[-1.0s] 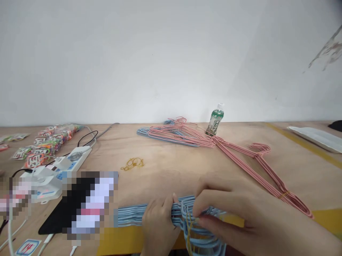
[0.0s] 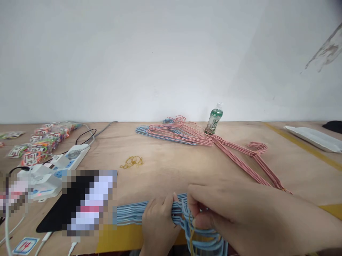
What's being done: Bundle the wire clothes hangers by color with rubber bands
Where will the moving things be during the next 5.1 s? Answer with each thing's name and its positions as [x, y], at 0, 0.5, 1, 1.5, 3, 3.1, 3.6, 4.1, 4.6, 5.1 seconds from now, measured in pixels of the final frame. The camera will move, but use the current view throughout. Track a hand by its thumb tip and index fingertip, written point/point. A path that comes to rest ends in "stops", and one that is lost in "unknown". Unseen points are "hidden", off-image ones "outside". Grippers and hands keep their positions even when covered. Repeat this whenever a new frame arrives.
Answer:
bundle of blue wire hangers: [176, 210] [176, 210] [177, 211] [177, 210] [176, 217] [176, 215] [176, 196] [176, 191] [177, 194] [179, 195]
yellow rubber band: [192, 231] [199, 225] [204, 227] [209, 225] [191, 217] [191, 218] [181, 188] [180, 178] [181, 185] [183, 192]
left hand: [173, 204]/[174, 207] [172, 200]/[174, 202] [174, 196]/[173, 205] [173, 196]/[174, 205] [174, 205]/[175, 208] [174, 204]/[175, 205] [168, 194]/[170, 193] [167, 195]/[171, 190] [170, 195]/[173, 190] [174, 199]/[174, 191]
right hand: [199, 212]/[194, 226] [204, 208]/[208, 210] [218, 205]/[224, 205] [221, 208]/[226, 209] [185, 206]/[193, 203] [188, 209]/[193, 205] [218, 220]/[212, 210] [181, 179]/[172, 162] [177, 203]/[171, 179] [181, 214]/[178, 202]

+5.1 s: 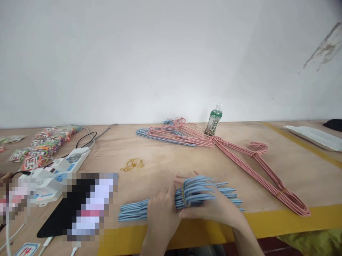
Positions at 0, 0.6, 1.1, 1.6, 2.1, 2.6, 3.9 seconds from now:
yellow rubber band: [184, 194] [183, 188] [182, 191] [184, 194] [184, 202] [182, 191] [183, 200]
right hand: [183, 218]/[179, 205] [186, 207]/[181, 185] [183, 205]/[181, 192] [182, 211]/[183, 206] [187, 221]/[178, 192] [184, 205]/[181, 195] [184, 221]/[183, 212]

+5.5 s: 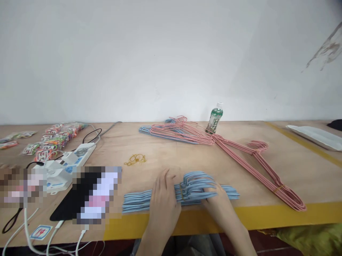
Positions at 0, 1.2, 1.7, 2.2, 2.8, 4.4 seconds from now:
bundle of blue wire hangers: [181, 193] [180, 187] [180, 187] [180, 188] [200, 181] [213, 185]
yellow rubber band: [182, 191] [180, 181] [181, 182] [181, 183] [203, 176] [216, 185]
yellow rubber band: hidden hidden hidden [133, 148] [133, 159] [147, 181]
left hand: [169, 199]/[176, 179] [140, 153]/[139, 154] [143, 154]/[142, 156] [141, 145]/[137, 146] [140, 157]/[143, 151] [162, 199]/[164, 171]
right hand: [205, 190]/[193, 184] [201, 186]/[192, 177] [201, 186]/[192, 178] [201, 186]/[192, 178] [218, 179]/[210, 175] [225, 186]/[225, 185]

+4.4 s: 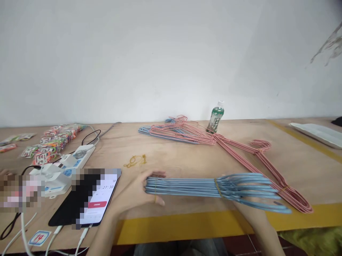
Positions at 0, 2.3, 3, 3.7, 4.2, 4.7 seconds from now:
bundle of blue wire hangers: [215, 188] [249, 192] [212, 185] [207, 177] [201, 180] [188, 183]
yellow rubber band: [218, 188] [260, 194] [211, 179] [205, 169] [200, 170] [187, 168]
yellow rubber band: [146, 185] [177, 200] [170, 217] [166, 210] [161, 206] [151, 203]
left hand: [162, 203]/[164, 174] [143, 200]/[166, 189] [171, 224]/[168, 224] [163, 219]/[167, 201] [167, 213]/[165, 200] [150, 182]/[152, 180]
right hand: [227, 188]/[227, 187] [250, 162]/[257, 177] [224, 170]/[219, 169] [226, 172]/[218, 172] [220, 178]/[214, 180] [200, 178]/[203, 182]

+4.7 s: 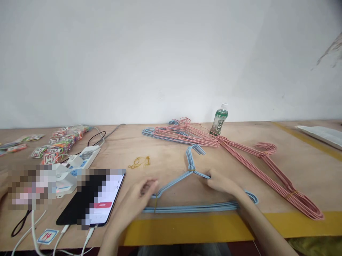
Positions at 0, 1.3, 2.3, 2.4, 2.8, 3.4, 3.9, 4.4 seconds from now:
bundle of blue wire hangers: [192, 185] [190, 182] [193, 183] [193, 183] [193, 182] [189, 181] [185, 177] [183, 176]
yellow rubber band: [191, 170] [189, 167] [192, 169] [192, 169] [192, 168] [188, 168] [183, 163] [180, 161]
yellow rubber band: [156, 204] [155, 198] [157, 196] [157, 196] [157, 195] hidden hidden hidden
yellow rubber band: hidden [138, 155] [195, 193] [201, 201] [227, 209] [254, 210] [259, 207] [262, 206]
left hand: [155, 183]/[157, 181] [145, 149]/[143, 153] [187, 185]/[181, 185] [194, 197]/[186, 195] [192, 197]/[185, 176] [182, 202]/[178, 168] [179, 199]/[169, 171] [176, 197]/[165, 169]
right hand: [205, 180]/[208, 184] [199, 173]/[200, 176] [218, 187]/[216, 199] [219, 191]/[213, 187] [224, 205]/[215, 193] [244, 199]/[247, 192] [253, 187]/[250, 181] [260, 195]/[260, 189]

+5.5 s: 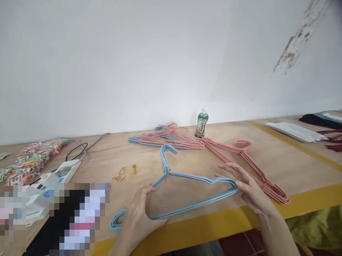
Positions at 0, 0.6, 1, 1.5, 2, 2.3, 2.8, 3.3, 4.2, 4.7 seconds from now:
bundle of blue wire hangers: [171, 187] [167, 186] [169, 187] [167, 185] [159, 176] [156, 174] [154, 174] [159, 179] [166, 189] [171, 189]
yellow rubber band: [167, 171] [163, 172] [165, 172] [163, 170] [154, 161] [149, 160] [146, 160] [153, 165] [165, 181] [171, 182]
yellow rubber band: [235, 181] [220, 189] [219, 190] [213, 193] [223, 196] [218, 186] [216, 181] [223, 176] [230, 183] [229, 187]
left hand: [160, 212]/[154, 190] [157, 211]/[148, 190] [158, 211]/[150, 191] [159, 207]/[149, 188] [156, 197]/[141, 182] [154, 196]/[137, 182] [154, 194]/[132, 184] [156, 201]/[139, 191] [153, 198]/[149, 189] [158, 199]/[156, 190]
right hand: [234, 180]/[226, 166] [215, 183]/[218, 170] [215, 182]/[228, 172] [209, 184]/[212, 175] [217, 186]/[220, 201] [226, 177]/[233, 180] [222, 174]/[213, 167] [223, 173]/[224, 168] [222, 173]/[219, 178] [219, 178]/[216, 179]

